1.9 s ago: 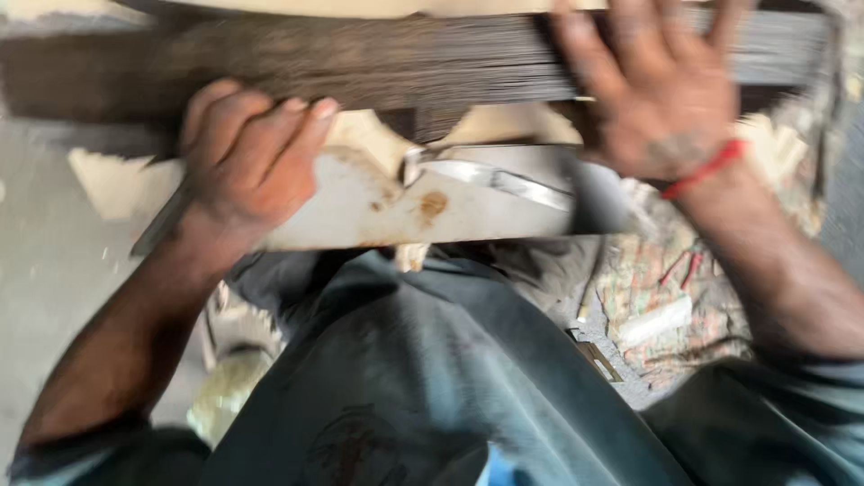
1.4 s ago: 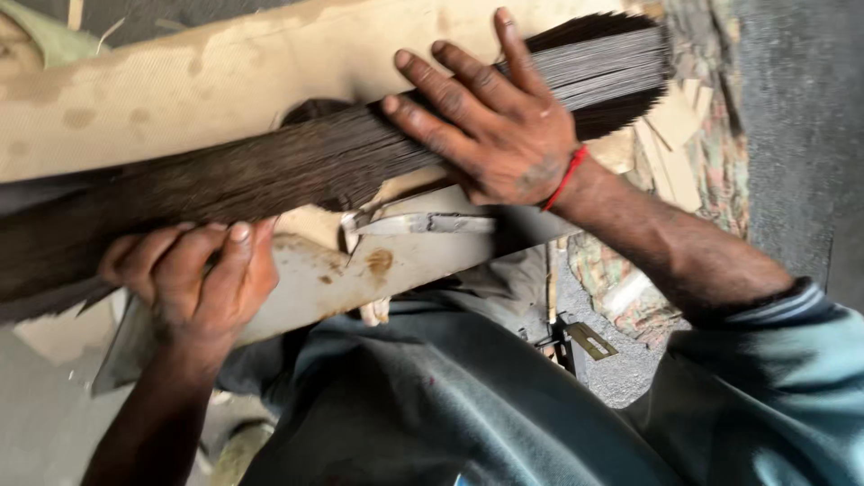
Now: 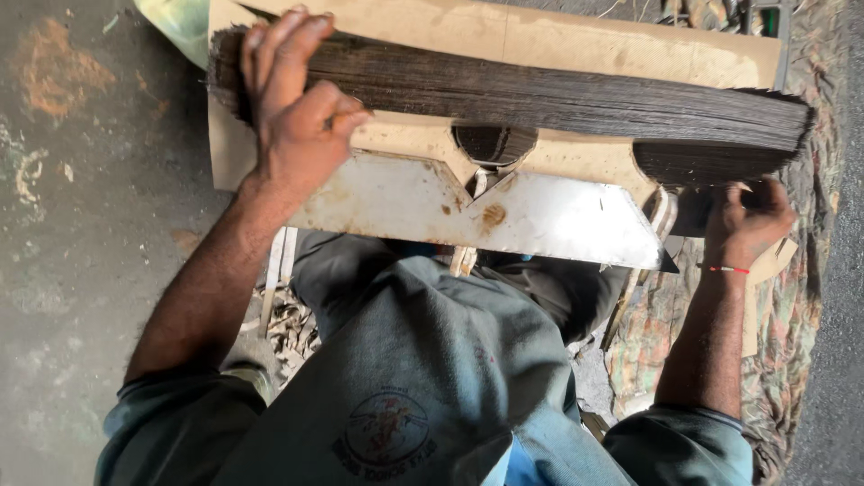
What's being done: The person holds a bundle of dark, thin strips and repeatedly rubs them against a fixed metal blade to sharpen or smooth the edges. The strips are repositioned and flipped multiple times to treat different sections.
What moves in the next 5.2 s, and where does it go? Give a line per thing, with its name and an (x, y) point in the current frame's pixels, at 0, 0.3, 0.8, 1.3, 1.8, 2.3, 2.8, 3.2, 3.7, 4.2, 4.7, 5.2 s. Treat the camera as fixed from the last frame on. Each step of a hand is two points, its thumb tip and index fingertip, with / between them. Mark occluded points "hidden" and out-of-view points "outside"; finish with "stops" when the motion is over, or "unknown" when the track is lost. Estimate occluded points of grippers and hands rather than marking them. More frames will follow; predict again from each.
notched steel lamination sheet: (468, 225) (468, 225) (468, 229) (465, 200) (397, 174) (364, 105) (356, 97) (367, 107) (371, 111) (351, 90) (349, 102) (367, 103)
left hand: (367, 99)/(344, 110) (308, 103)/(285, 110) (446, 254)/(470, 188) (309, 189)/(317, 177) (253, 174)/(241, 151) (254, 130)/(193, 102) (253, 144)/(198, 117) (259, 156)/(218, 126) (260, 152)/(220, 125) (253, 138)/(215, 97) (265, 143)/(221, 95) (261, 125)/(206, 87)
right hand: (736, 157)/(757, 145) (568, 234)/(593, 202) (500, 264)/(494, 193) (608, 240)/(620, 245) (451, 206)/(433, 176) (367, 124)/(360, 97) (356, 106)/(337, 85) (348, 133)/(335, 99) (366, 134)/(320, 98) (355, 121)/(297, 69) (336, 122)/(286, 91) (333, 110)/(298, 85)

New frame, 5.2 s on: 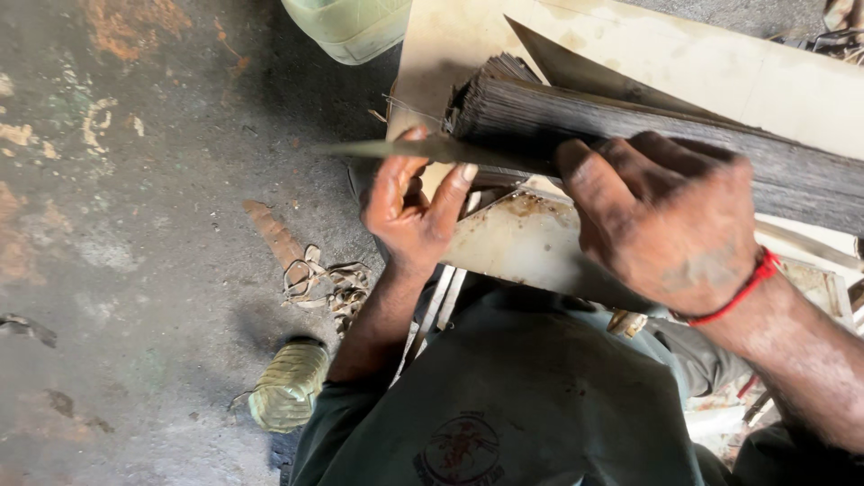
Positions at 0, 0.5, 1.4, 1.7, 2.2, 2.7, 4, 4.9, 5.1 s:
notched steel lamination sheet: (648, 182) (707, 217) (730, 225) (711, 211) (794, 246) (791, 257) (803, 254) (754, 233) (704, 223)
small pointed metal strip: outside outside hidden hidden (857, 320) hidden (803, 309) outside outside
left hand: (460, 161)/(420, 120) (340, 140)/(364, 127) (381, 150)/(370, 137) (528, 199)/(502, 191) (755, 223)/(752, 240) (766, 223)/(738, 253) (788, 218)/(775, 225) (679, 189)/(772, 164) (551, 205)/(611, 129)
right hand: (596, 181)/(573, 153) (800, 250)/(836, 247) (863, 268)/outside (847, 257)/outside outside outside (796, 353)/(789, 316) outside unknown

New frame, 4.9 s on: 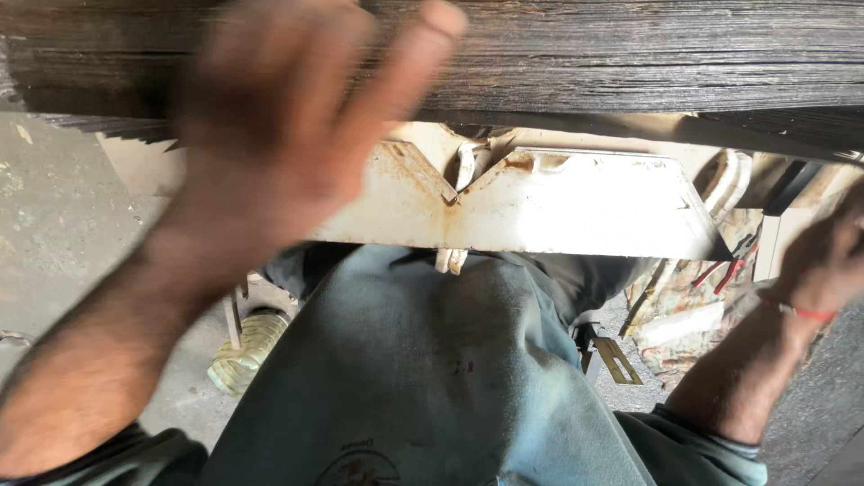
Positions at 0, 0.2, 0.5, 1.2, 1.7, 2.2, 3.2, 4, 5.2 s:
notched steel lamination sheet: (452, 224) (452, 224) (452, 224) (452, 224) (452, 224) (452, 224) (452, 224) (467, 219) (581, 145)
left hand: (373, 80)/(428, 15) (280, 133)/(244, 17) (286, 138)/(254, 29) (305, 116)/(334, 36) (346, 137)/outside (359, 126)/outside (365, 106)/outside (447, 252)/(462, 174) (707, 116)/(729, 112)

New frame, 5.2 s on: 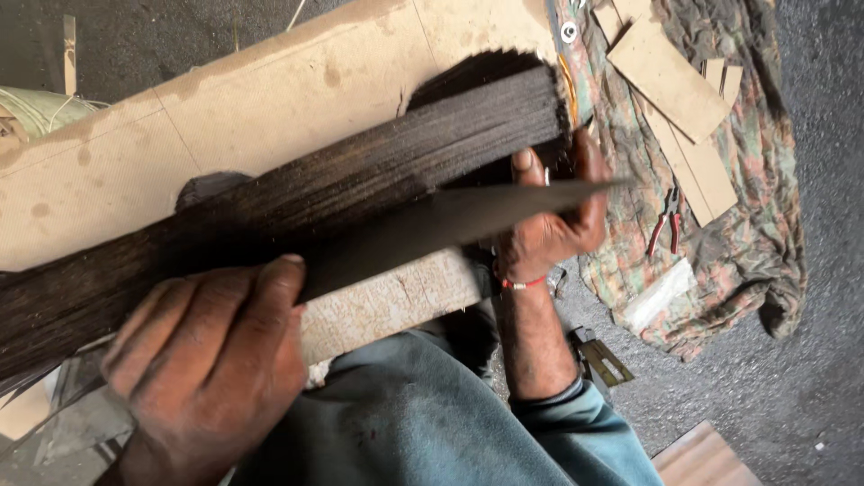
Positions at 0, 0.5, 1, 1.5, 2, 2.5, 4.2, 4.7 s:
notched steel lamination sheet: (263, 300) (296, 266) (306, 256) (342, 234) (379, 228) (372, 218) (243, 275) (181, 317)
left hand: (288, 272)/(291, 268) (311, 235)/(333, 220) (336, 226)/(351, 210) (398, 201)/(413, 192) (458, 190)/(470, 183) (445, 192)/(465, 173) (132, 314)/(132, 324) (113, 337)/(114, 323)
right hand: (526, 158)/(570, 145) (539, 161)/(575, 154) (534, 162)/(580, 161) (523, 152)/(557, 157) (520, 158)/(545, 150) (513, 160)/(550, 141) (594, 140)/(611, 106) (557, 161)/(580, 131)

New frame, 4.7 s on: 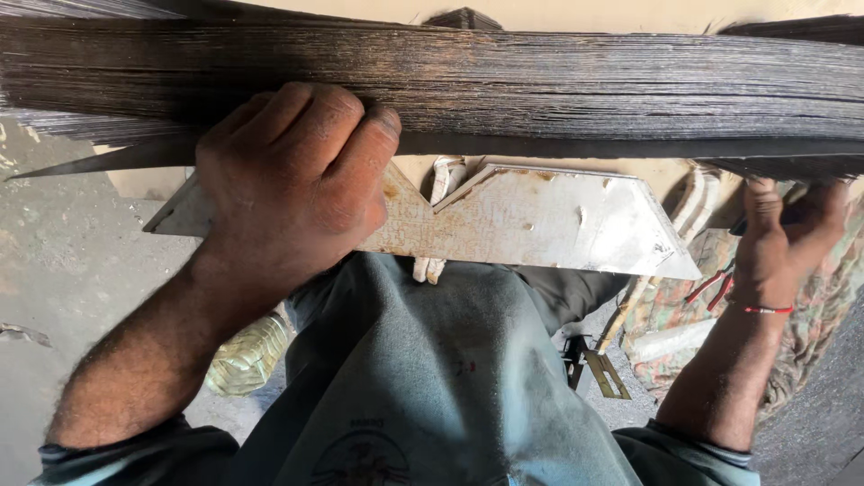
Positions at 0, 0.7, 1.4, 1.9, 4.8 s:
notched steel lamination sheet: (445, 144) (447, 160) (452, 169) (460, 170) (452, 127)
small pointed metal strip: (747, 216) (622, 244) (540, 251) (540, 240) (783, 215)
left hand: (363, 131)/(384, 115) (385, 122)/(377, 143) (374, 137)/(382, 142) (367, 135)/(378, 140) (353, 129)/(357, 134)
right hand: (780, 173)/(842, 152) (637, 221)/(639, 209) (547, 261)/(560, 228) (555, 259)/(566, 224) (722, 132)/(762, 68)

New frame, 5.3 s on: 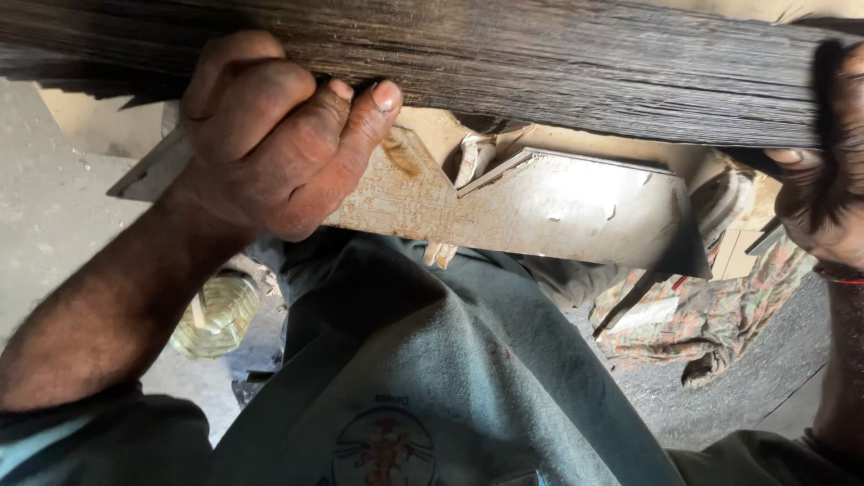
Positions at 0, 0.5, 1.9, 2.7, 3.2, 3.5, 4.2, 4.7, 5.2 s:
left hand: (386, 103)/(387, 98) (348, 83)/(370, 82) (235, 81)/(207, 47) (102, 48)/(86, 42) (145, 7)/(124, 22) (158, 15)/(129, 3) (236, 18)/(242, 30) (483, 30)/outside (494, 46)/outside

